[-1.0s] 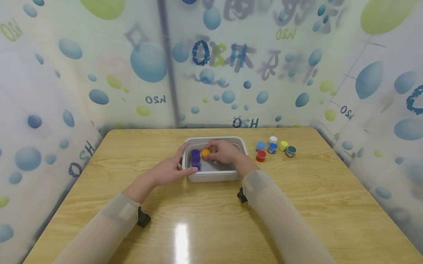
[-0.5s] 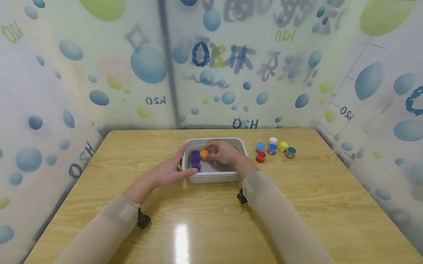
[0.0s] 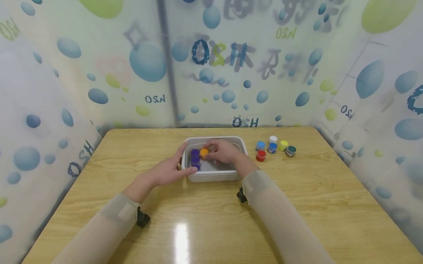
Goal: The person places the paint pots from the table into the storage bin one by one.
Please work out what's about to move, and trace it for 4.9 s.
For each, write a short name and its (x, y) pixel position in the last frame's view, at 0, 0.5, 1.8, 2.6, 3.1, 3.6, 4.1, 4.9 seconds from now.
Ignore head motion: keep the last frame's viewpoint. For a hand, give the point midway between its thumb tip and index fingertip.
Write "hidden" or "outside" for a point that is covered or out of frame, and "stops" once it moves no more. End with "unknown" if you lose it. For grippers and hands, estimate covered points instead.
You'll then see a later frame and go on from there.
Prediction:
red paint pot: (261, 155) (261, 155) (261, 155) (261, 155) (261, 156) (260, 157) (262, 151) (235, 147)
right hand: (201, 153) (200, 153) (257, 150) (260, 154) (259, 155) (257, 157) (260, 151) (232, 148)

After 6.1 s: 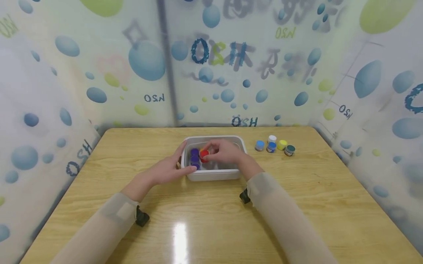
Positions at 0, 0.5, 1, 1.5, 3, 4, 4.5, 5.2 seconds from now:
right hand: (200, 156) (200, 159) (200, 159) (200, 159) (236, 149) (290, 150) (288, 146) (287, 152)

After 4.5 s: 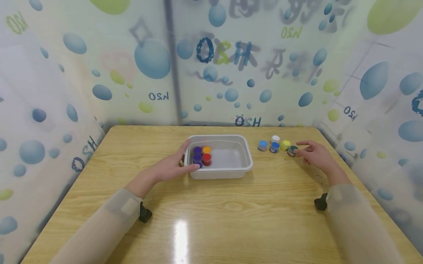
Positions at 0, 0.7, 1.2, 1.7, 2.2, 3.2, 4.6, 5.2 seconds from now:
dark green paint pot: (293, 151) (294, 153) (288, 149) (267, 147) (240, 150) (209, 161) (206, 165) (207, 165)
right hand: (292, 147) (290, 152) (285, 150) (264, 147) (238, 151) (204, 163) (203, 165) (209, 151)

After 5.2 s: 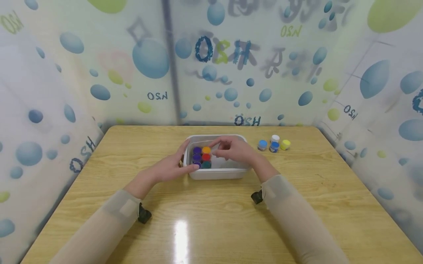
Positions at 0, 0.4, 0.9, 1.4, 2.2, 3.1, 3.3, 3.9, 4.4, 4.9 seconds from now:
dark blue paint pot: (274, 147) (274, 147) (274, 147) (274, 147) (274, 147) (274, 150) (274, 152) (265, 148) (250, 145) (232, 145)
right hand: (208, 151) (230, 148) (255, 153) (272, 151) (273, 146) (271, 149) (271, 151) (262, 148) (247, 145) (229, 145)

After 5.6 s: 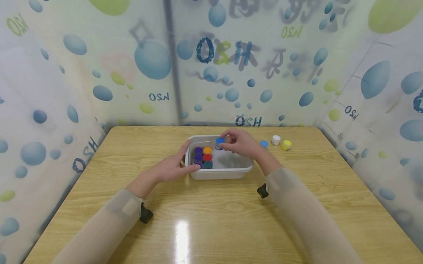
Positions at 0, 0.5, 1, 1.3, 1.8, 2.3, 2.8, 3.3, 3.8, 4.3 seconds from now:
dark blue paint pot: (220, 143) (218, 143) (218, 149) stops
right hand: (216, 143) (214, 143) (214, 150) (214, 151) (214, 152) (214, 151) (214, 151) (215, 142) (228, 137) (255, 145)

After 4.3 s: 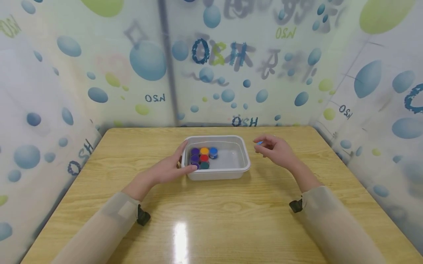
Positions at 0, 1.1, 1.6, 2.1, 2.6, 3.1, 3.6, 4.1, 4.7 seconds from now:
yellow paint pot: (282, 145) (282, 145) (282, 145) (283, 145) (281, 143) (266, 142) (245, 141) (226, 145) (215, 149)
right hand: (251, 145) (283, 144) (281, 142) (280, 145) (278, 143) (263, 142) (242, 141) (223, 145) (212, 149)

